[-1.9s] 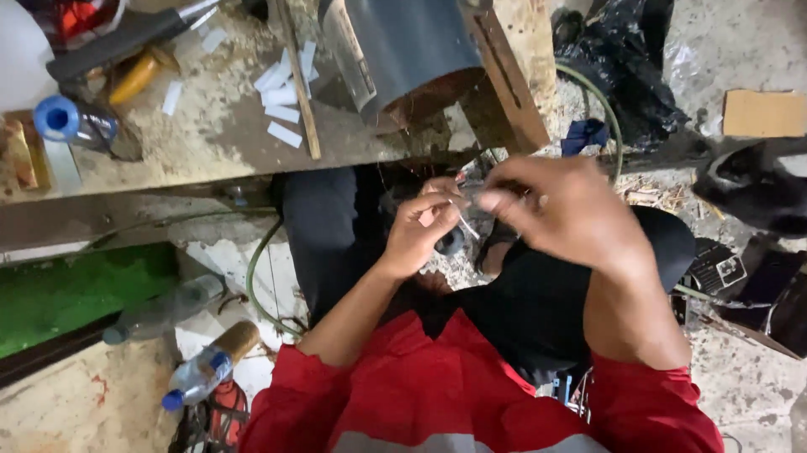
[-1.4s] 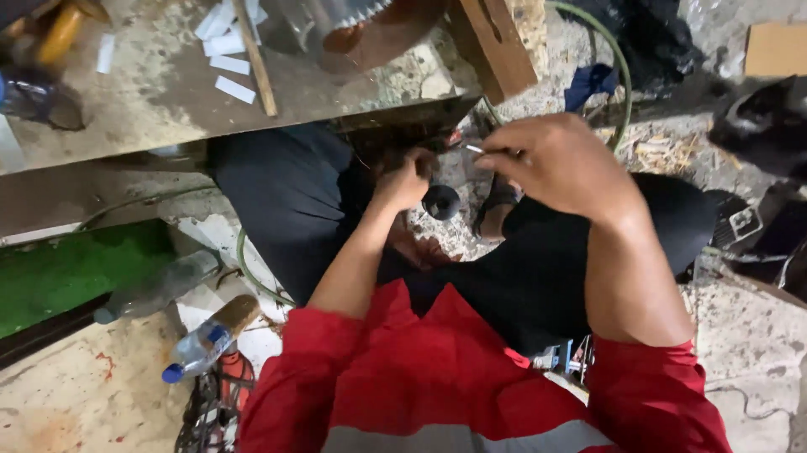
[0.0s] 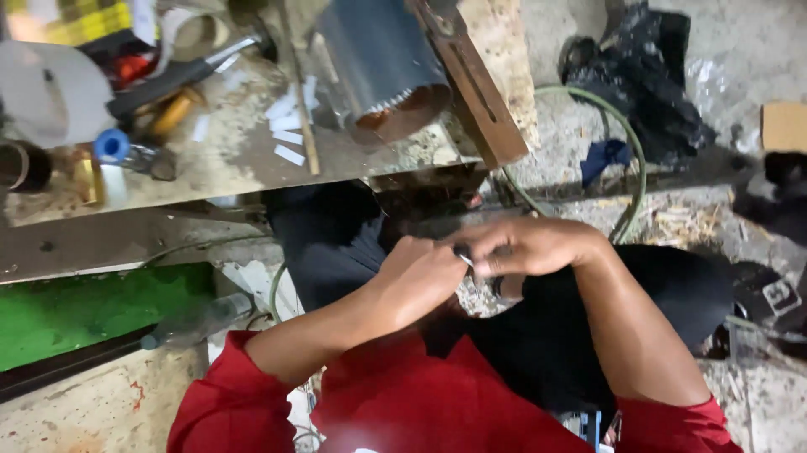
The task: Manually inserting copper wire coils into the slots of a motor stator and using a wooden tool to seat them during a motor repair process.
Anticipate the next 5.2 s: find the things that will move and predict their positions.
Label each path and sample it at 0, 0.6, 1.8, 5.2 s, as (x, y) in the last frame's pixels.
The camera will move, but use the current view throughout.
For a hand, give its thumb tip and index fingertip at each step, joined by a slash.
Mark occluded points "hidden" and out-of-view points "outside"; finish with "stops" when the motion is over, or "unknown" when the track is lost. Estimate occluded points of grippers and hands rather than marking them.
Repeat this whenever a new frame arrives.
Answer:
thin white sleeve tube: (468, 260) (489, 287) hidden hidden
left hand: (454, 268)/(448, 278) (399, 275)/(390, 278) (399, 201)/(374, 174) (492, 244)/(519, 230)
right hand: (469, 271)/(467, 279) (491, 290)/(479, 298) (492, 276)/(475, 277) unknown

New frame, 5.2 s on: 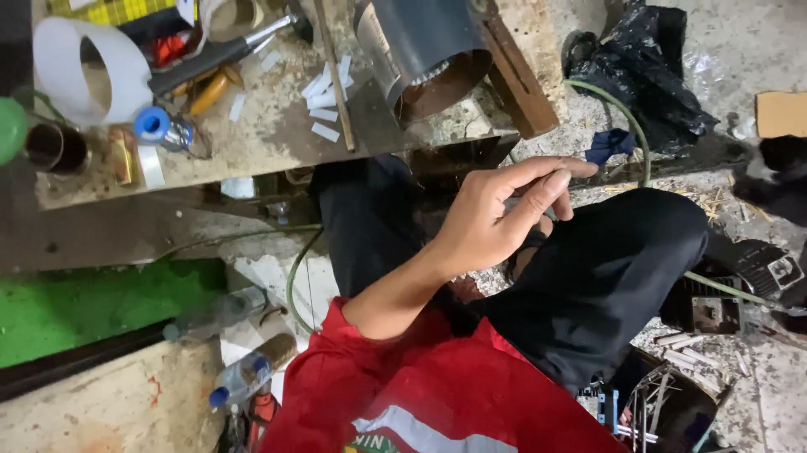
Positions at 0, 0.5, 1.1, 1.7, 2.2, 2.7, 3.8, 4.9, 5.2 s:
thin white sleeve tube: hidden hidden hidden (584, 200) (601, 168) (585, 168) (575, 166) (569, 164) (557, 169)
left hand: (559, 178)/(587, 164) (560, 185)/(589, 174) (549, 189)/(573, 160) (514, 189)/(526, 197) (498, 182)/(514, 182) (501, 187)/(505, 175) (501, 190)/(507, 174) (503, 196)/(496, 140) (495, 194)/(491, 138)

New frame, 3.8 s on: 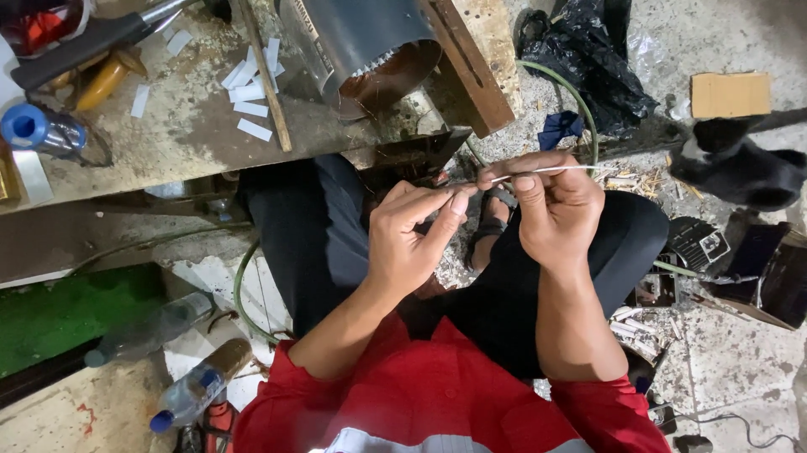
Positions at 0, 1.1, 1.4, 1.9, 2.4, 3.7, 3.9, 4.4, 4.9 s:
wooden winding jig with two gray pegs: (462, 53) (462, 53) (462, 53) (462, 53) (462, 53) (462, 53) (463, 46) (499, 60) (529, 170)
thin white sleeve tube: (542, 170) (534, 165) (522, 170) (524, 167) (504, 174) hidden hidden hidden hidden
copper wire: (479, 184) (473, 189) (472, 191) (471, 194) (467, 201) hidden hidden hidden hidden
left hand: (465, 198)/(471, 180) (467, 201)/(458, 141) (458, 199)/(452, 138) (472, 200)/(469, 171) (477, 206)/(471, 165) (454, 185)/(456, 163) (438, 179)/(442, 151) (487, 140)/(458, 85) (485, 248)/(477, 227)
right hand: (518, 173)/(509, 172) (484, 184)/(494, 180) (472, 188)/(482, 186) (488, 179)/(489, 174) (507, 170)/(506, 168) (511, 92)/(518, 71) (453, 89)/(489, 91) (519, 145)/(522, 129) (545, 198)/(540, 191)

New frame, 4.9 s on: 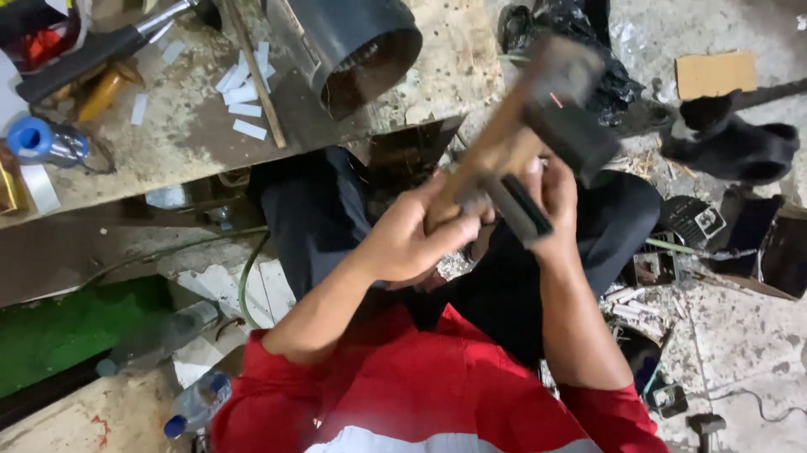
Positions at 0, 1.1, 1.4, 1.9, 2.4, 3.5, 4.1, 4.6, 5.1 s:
wooden winding jig with two gray pegs: (511, 141) (534, 275) (502, 228) (455, 159) (419, 155) (418, 155) (426, 152) (428, 175) (423, 164)
copper wire: hidden (460, 248) hidden hidden hidden hidden (467, 169) (457, 189) (445, 184)
left hand: (476, 221)/(468, 202) (465, 309)/(435, 317) (437, 280)/(407, 274) (401, 239)/(406, 162) (399, 250)/(400, 177) (387, 243)/(395, 173) (394, 245)/(403, 174) (389, 255)/(398, 181) (382, 246)/(391, 175)
right hand: (534, 177)/(529, 171) (464, 247)/(450, 242) (438, 241)/(451, 244) (530, 212)/(526, 206) (454, 200)/(457, 211) (435, 233)/(435, 230) (459, 200)/(461, 212) (473, 173)/(468, 165) (458, 210)/(446, 213)

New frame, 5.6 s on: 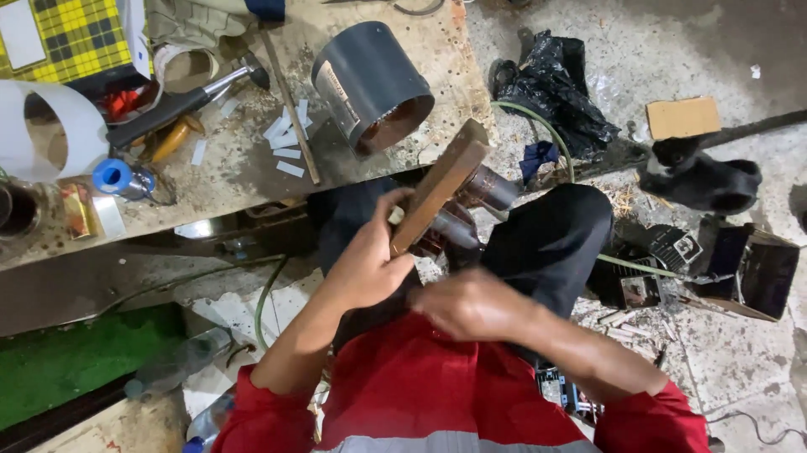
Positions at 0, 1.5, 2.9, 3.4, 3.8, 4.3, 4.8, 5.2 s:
wooden winding jig with two gray pegs: (439, 189) (433, 219) (431, 202) (438, 209) (438, 203) (432, 194) (435, 210) (442, 213)
copper wire: (451, 214) (456, 237) (461, 211) (464, 228) (464, 224) (461, 203) (461, 230) (467, 236)
left hand: (404, 265)/(415, 205) (391, 280)/(405, 223) (392, 272)/(401, 211) (396, 273)/(410, 213) (396, 268)/(412, 211) (395, 266)/(406, 204) (395, 266)/(411, 206) (395, 270)/(415, 214)
right hand: (444, 282)/(440, 274) (476, 231)/(465, 228) (464, 262)/(453, 259) (488, 210)/(482, 212) (453, 266)/(453, 266) (455, 273)/(446, 266) (488, 200)/(487, 212) (496, 199)/(490, 200)

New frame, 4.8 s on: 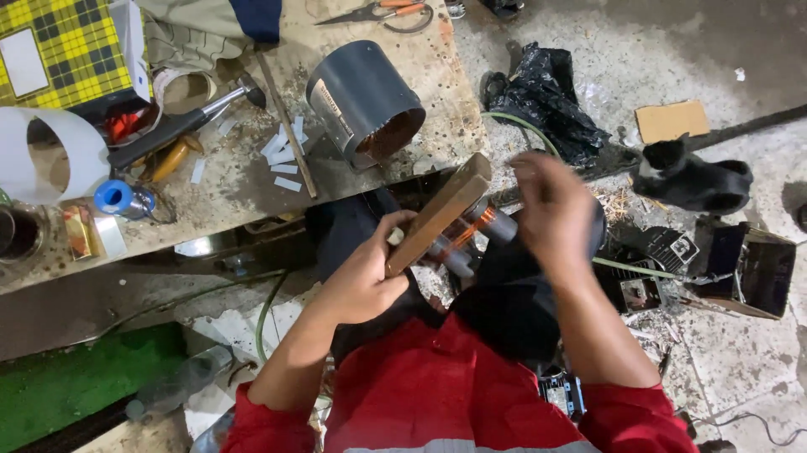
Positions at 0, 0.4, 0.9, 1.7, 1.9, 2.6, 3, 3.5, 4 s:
wooden winding jig with two gray pegs: (438, 215) (445, 217) (437, 205) (430, 196) (430, 199) stops
copper wire: (464, 234) (470, 240) (465, 221) (458, 210) (456, 209) (465, 220) stops
right hand: (490, 204)/(489, 216) (498, 203)/(492, 204) (442, 266)/(433, 255) (423, 289)/(419, 290) (481, 236)/(478, 242) (482, 243)/(475, 241) (478, 235)/(476, 236) (501, 214)/(496, 204) (468, 240)/(456, 230)

